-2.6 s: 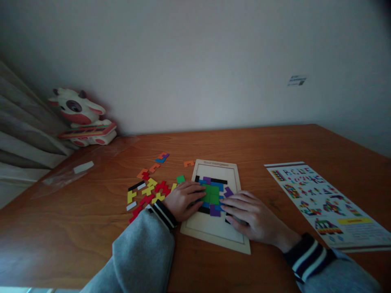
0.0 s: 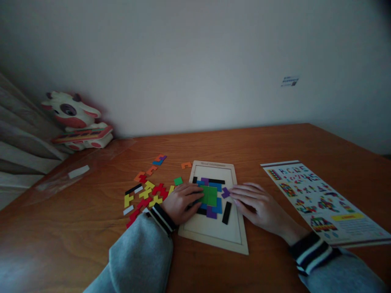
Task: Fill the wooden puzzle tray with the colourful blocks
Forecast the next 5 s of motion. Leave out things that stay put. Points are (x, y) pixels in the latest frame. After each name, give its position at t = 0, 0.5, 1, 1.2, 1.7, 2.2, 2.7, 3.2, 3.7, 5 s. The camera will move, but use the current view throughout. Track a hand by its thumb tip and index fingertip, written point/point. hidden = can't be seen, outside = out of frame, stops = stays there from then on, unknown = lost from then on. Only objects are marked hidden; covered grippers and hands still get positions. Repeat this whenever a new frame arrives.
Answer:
left hand: (200, 203)/(206, 197) (200, 203)/(206, 197) (200, 204)/(206, 197) (201, 204)/(207, 197) (201, 204)/(206, 197) (202, 205)/(206, 198) (205, 205)/(210, 198) (208, 206)/(211, 198) (209, 205)/(212, 199) (196, 195)/(202, 191)
right hand: (238, 201)/(228, 195) (233, 208)/(222, 200) (212, 215)/(210, 194) (212, 211)/(209, 195) (212, 209)/(208, 195) (213, 209)/(208, 195) (215, 208)/(210, 196) (218, 209)/(213, 197) (219, 209)/(215, 197) (236, 205)/(228, 196)

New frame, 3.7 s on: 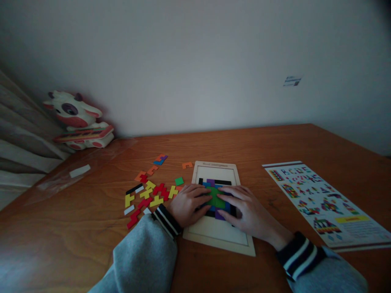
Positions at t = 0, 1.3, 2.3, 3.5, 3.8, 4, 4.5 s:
left hand: (210, 206)/(214, 199) (197, 196)/(203, 192) (200, 207)/(203, 201) (195, 207)/(207, 198) (200, 214)/(206, 199) (200, 214)/(206, 200) (201, 205)/(206, 191)
right hand: (221, 210)/(216, 197) (238, 206)/(229, 197) (234, 215)/(226, 207) (233, 220)/(221, 208) (232, 220)/(222, 208) (232, 220)/(222, 208) (234, 205)/(227, 195)

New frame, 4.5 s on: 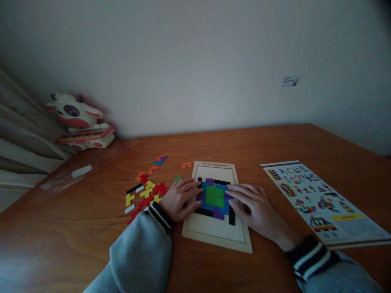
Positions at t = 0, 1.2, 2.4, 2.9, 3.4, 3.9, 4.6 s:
left hand: (199, 203)/(204, 190) (200, 203)/(203, 193) (188, 190)/(194, 184) (190, 192)/(196, 188) (170, 188)/(173, 184) (148, 196)/(146, 192) (147, 197)/(144, 191)
right hand: (232, 204)/(225, 194) (232, 203)/(226, 191) (229, 173)/(227, 171) (233, 175)/(231, 172) (235, 174)/(234, 171) stops

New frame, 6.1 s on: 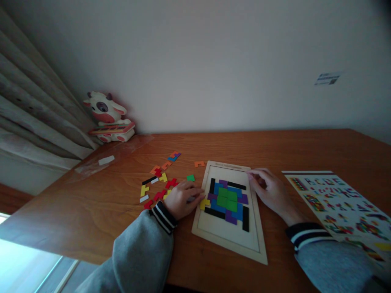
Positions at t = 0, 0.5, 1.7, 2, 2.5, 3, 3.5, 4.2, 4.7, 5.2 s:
left hand: (204, 197)/(205, 194) (203, 212)/(207, 210) (203, 214)/(209, 210) (203, 214)/(209, 210) (203, 214)/(208, 209) (208, 218)/(215, 206) (206, 216)/(214, 208) (206, 211)/(214, 206) (218, 218)/(222, 201) (230, 233)/(235, 210)
right hand: (250, 177)/(247, 175) (251, 177)/(247, 175) (229, 196)/(225, 185) (218, 209)/(215, 188) (217, 209)/(214, 190) (254, 201)/(246, 196) (251, 228)/(241, 217) (248, 226)/(239, 215) (249, 216)/(240, 206) (247, 219)/(239, 207)

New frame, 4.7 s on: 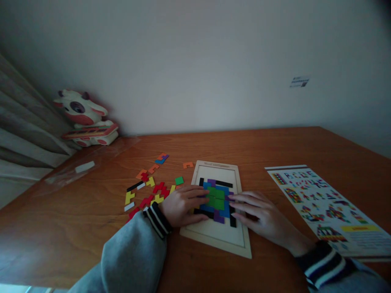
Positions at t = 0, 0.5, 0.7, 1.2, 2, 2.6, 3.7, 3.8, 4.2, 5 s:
yellow T-shaped block: (173, 189) (173, 189) (173, 189) (173, 189) (172, 191) (185, 172) (238, 177) (237, 180) (234, 189) (234, 188)
left hand: (207, 221)/(211, 202) (219, 234)/(223, 210) (223, 234)/(226, 210) (219, 225)/(222, 209) (172, 196)/(174, 186) (181, 171)/(181, 175) (228, 206)/(232, 196) (228, 206)/(232, 197) (227, 206)/(232, 197) (216, 205)/(220, 193)
right hand: (236, 214)/(228, 206) (234, 218)/(227, 207) (237, 208)/(230, 200) (238, 203)/(230, 191) (244, 199)/(238, 190) (235, 194)/(229, 188) (240, 176)/(235, 170) (239, 178)/(235, 173) (233, 184)/(232, 184) (232, 198)/(227, 181)

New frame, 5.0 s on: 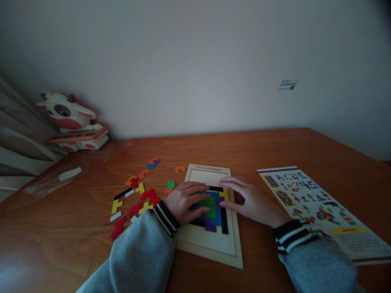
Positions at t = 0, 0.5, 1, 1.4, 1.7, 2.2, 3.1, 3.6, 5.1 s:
left hand: (207, 211)/(212, 198) (197, 222)/(201, 205) (196, 220)/(200, 205) (197, 220)/(200, 205) (196, 221)/(200, 205) (198, 209)/(204, 195) (198, 211)/(206, 205) (199, 216)/(206, 209) (194, 232)/(197, 210)
right hand: (223, 204)/(218, 186) (223, 231)/(213, 197) (221, 233)/(213, 202) (211, 232)/(207, 201) (209, 232)/(205, 204) (208, 231)/(204, 204) (211, 216)/(207, 202) (209, 228)/(206, 208) (211, 234)/(206, 214)

